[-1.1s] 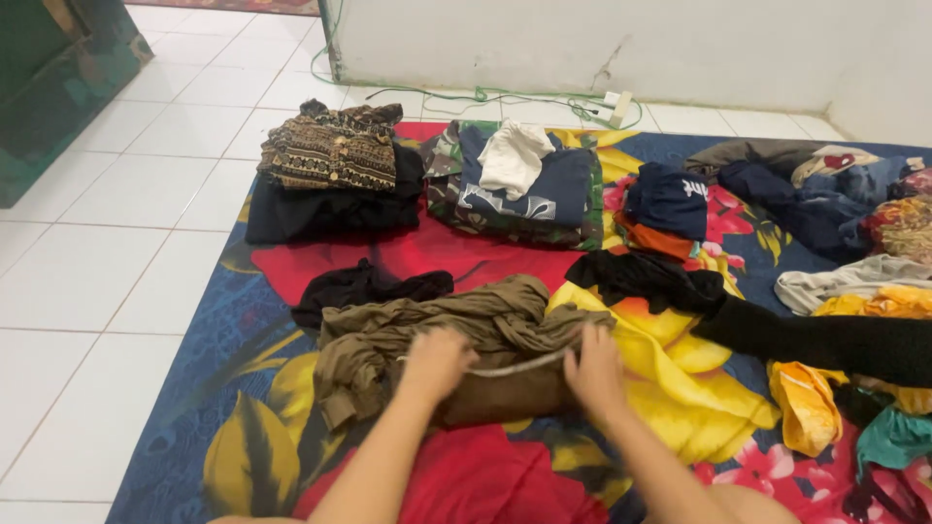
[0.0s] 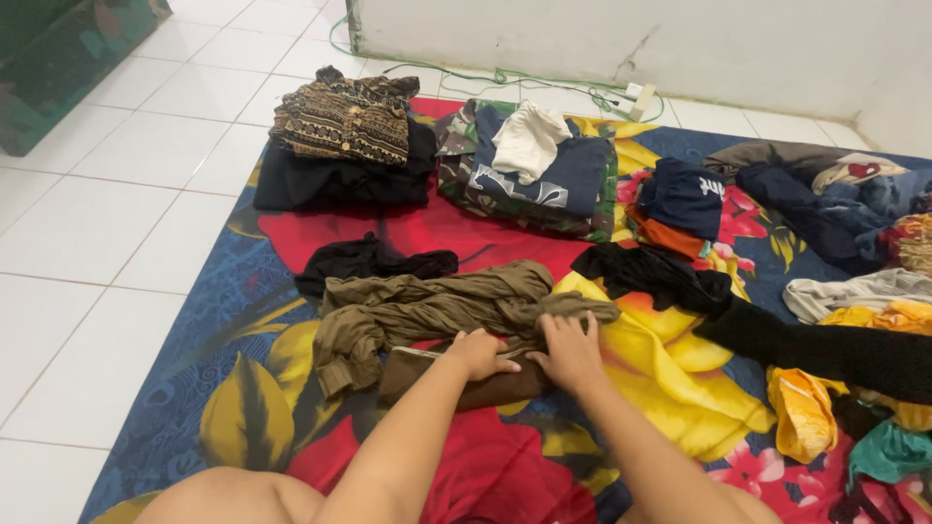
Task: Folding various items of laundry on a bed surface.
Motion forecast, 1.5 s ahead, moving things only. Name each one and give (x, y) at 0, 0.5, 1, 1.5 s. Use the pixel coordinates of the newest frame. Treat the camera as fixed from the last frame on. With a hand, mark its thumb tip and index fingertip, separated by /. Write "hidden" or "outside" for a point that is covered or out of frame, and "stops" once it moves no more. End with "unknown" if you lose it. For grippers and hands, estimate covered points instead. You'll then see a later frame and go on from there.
small brown garment with light waistband: (473, 378) (505, 374) (494, 344) (561, 338)
left hand: (521, 372)/(508, 354) (559, 361)/(555, 339) (487, 320)/(485, 313) (555, 320)/(545, 311)
right hand: (532, 355)/(546, 322) (528, 371)/(522, 349) (506, 327)/(485, 327) (574, 323)/(571, 321)

